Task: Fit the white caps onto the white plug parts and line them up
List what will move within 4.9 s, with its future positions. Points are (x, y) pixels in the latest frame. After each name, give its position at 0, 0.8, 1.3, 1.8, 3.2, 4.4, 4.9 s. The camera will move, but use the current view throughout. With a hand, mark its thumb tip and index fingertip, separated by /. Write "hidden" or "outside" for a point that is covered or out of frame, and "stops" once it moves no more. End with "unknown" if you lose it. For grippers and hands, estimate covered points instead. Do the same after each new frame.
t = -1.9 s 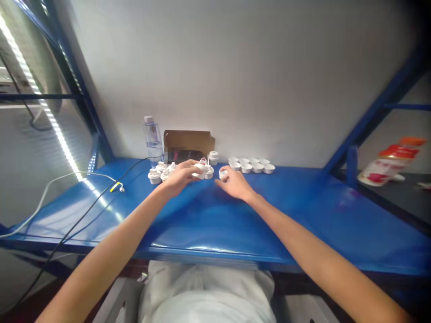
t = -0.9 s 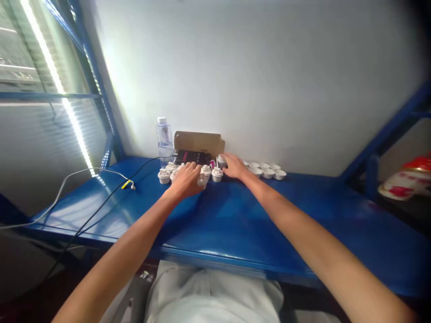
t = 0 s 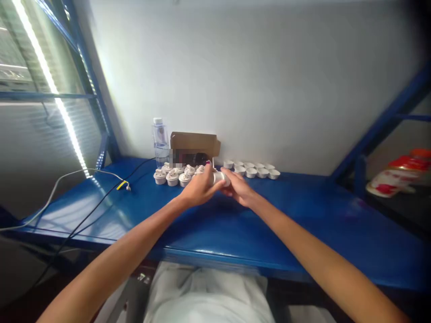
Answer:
white plug part: (217, 179) (200, 169) (205, 179) (206, 182) (209, 181) stops
white cap: (225, 179) (232, 173) (230, 176) (229, 170) stops
left hand: (226, 183)/(217, 176) (201, 163)/(200, 171) (208, 183)/(212, 179) (210, 185)/(214, 180) (209, 186)/(205, 181) (218, 187)/(217, 179) (219, 192)/(216, 163)
right hand: (220, 168)/(220, 178) (228, 177)/(232, 169) (226, 179)/(232, 169) (224, 183)/(226, 167) (217, 183)/(210, 175) (223, 200)/(220, 174) (220, 206)/(217, 180)

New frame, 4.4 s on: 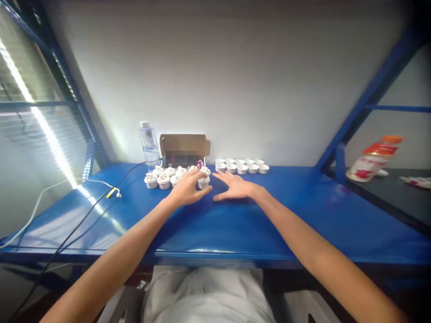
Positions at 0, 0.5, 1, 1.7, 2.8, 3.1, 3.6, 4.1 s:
white plug part: (203, 182) (204, 181) (204, 181) (208, 184) (201, 175) (201, 172) (200, 173) (204, 172)
white cap: (221, 167) (221, 167) (220, 167) (211, 176) (210, 175) (211, 172) (210, 173) (214, 172)
left hand: (210, 187)/(209, 179) (212, 192)/(207, 163) (211, 194)/(209, 169) (209, 192)/(210, 171) (203, 169)/(204, 173) (207, 174)/(206, 170) (208, 177)/(205, 172) (208, 175)/(204, 165)
right hand: (216, 199)/(212, 173) (214, 205)/(210, 180) (213, 185)/(221, 159) (208, 171)/(208, 172) (208, 177)/(207, 170) (211, 169)/(210, 171) (210, 170)/(210, 172) (214, 164)/(212, 171)

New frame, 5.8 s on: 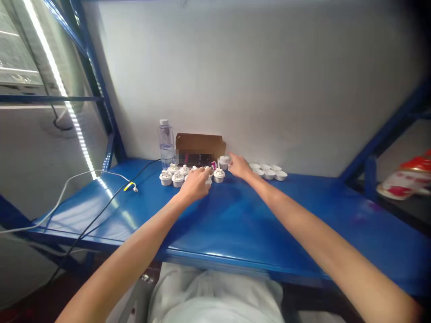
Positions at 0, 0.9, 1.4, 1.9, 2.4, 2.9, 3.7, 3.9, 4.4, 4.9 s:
white cap: hidden (230, 163) (225, 175) (221, 179) (224, 176) (231, 178) (229, 177) (228, 174) (229, 173) (226, 178)
white plug part: (224, 165) (235, 161) stops
left hand: (208, 184)/(212, 176) (210, 186)/(212, 180) (223, 190)/(223, 180) (216, 167)/(218, 179) (226, 174)/(220, 173) (226, 178)/(226, 171) (226, 181)/(222, 172) (222, 170)/(220, 176) (224, 173)/(221, 174) (227, 185)/(219, 178)
right hand: (229, 167)/(226, 156) (228, 168)/(230, 162) (223, 176)/(224, 173) (220, 190)/(215, 179) (226, 169)/(220, 176) (230, 164)/(223, 179) (227, 169)/(223, 178) (222, 180)/(222, 168) (227, 170)/(223, 173) (225, 173)/(228, 179)

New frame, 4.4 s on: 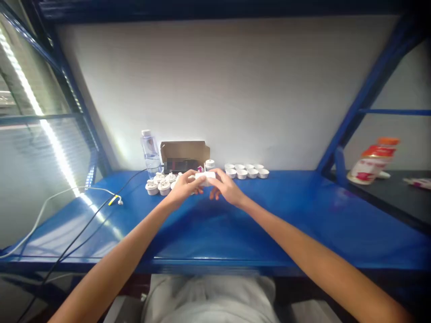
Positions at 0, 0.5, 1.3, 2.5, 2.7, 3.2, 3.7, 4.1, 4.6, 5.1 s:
white plug part: hidden hidden (188, 186) (200, 190) (201, 187) (197, 182) (197, 179) (200, 184) (221, 174) (218, 170)
white cap: (211, 178) (209, 183) (210, 167) stops
white plug part: (201, 179) (202, 184) (209, 173) stops
white cap: (231, 173) (231, 173) (231, 173) (206, 184) (208, 183) (206, 182) (208, 178) (210, 182) (222, 167) (218, 164)
left hand: (206, 178)/(205, 179) (210, 189)/(202, 183) (192, 184)/(190, 183) (208, 198)/(203, 188) (207, 191)/(203, 185) (201, 178)/(203, 180) (200, 174)/(202, 172) (206, 184)/(204, 171) (191, 180)/(189, 173) (189, 189)/(189, 180)
right hand: (208, 175)/(207, 178) (207, 178)/(212, 184) (214, 187)/(211, 175) (205, 192)/(202, 179) (208, 187)/(205, 179) (203, 186)/(204, 179) (205, 178)/(207, 176) (210, 174)/(207, 180) (225, 171)/(223, 166) (227, 174)/(221, 162)

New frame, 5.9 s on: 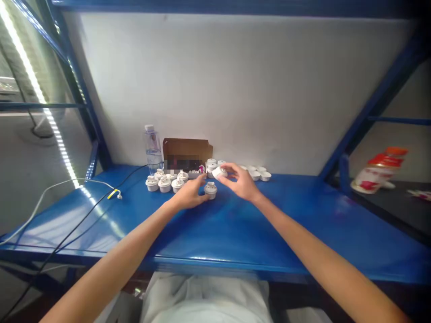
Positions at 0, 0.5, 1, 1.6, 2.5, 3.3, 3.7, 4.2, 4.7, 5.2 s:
white cap: (218, 172) (215, 182) (216, 187) (217, 180) (231, 174) (224, 166) stops
white plug part: (210, 190) (205, 182) (205, 185) (207, 180) (229, 181) (224, 170) stops
white cap: (244, 175) (244, 175) (244, 175) (244, 175) hidden (237, 179) (224, 186) (208, 187) (213, 184) (218, 184)
white plug part: hidden hidden hidden hidden (182, 180) (192, 188) (195, 189) (203, 192) (203, 184) (209, 184)
left hand: (213, 197)/(212, 178) (209, 183)/(207, 180) (212, 191)/(209, 181) (210, 183)/(211, 179) (185, 177)/(183, 176) (196, 194)/(197, 184) (201, 196)/(201, 186) (209, 199)/(207, 183) (207, 182)/(207, 187) (209, 179)/(210, 181)
right hand: (219, 181)/(217, 171) (215, 191)/(212, 177) (214, 179)/(210, 182) (214, 179)/(214, 175) (230, 176)/(233, 173) (234, 181)/(233, 175) (227, 188)/(222, 179) (210, 191)/(206, 178) (210, 190)/(208, 181) (206, 191)/(208, 183)

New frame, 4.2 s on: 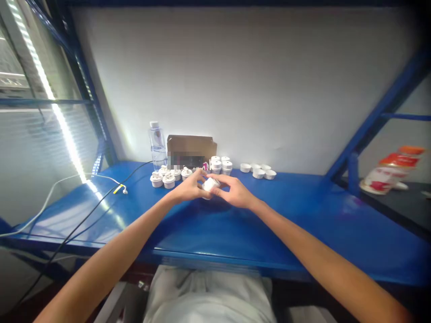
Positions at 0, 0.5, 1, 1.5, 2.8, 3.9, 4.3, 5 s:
white cap: (211, 184) (216, 181) (221, 181) (219, 178) (218, 178) (219, 174) (219, 176) (231, 170)
white plug part: (206, 188) (206, 181) (212, 181) (208, 177) (208, 177) (210, 175) (211, 177) (229, 176)
left hand: (212, 196)/(210, 180) (210, 178)/(211, 183) (213, 176)/(213, 177) (213, 180)/(212, 182) (209, 170)/(209, 176) (211, 174)/(212, 171) (212, 176)/(213, 175) (186, 172)/(183, 170)
right hand: (214, 188)/(209, 175) (213, 187)/(212, 177) (210, 188)/(211, 179) (220, 185)/(215, 178) (217, 176)/(217, 174) (218, 176)/(224, 174) (218, 175)/(223, 175) (230, 176)/(234, 177)

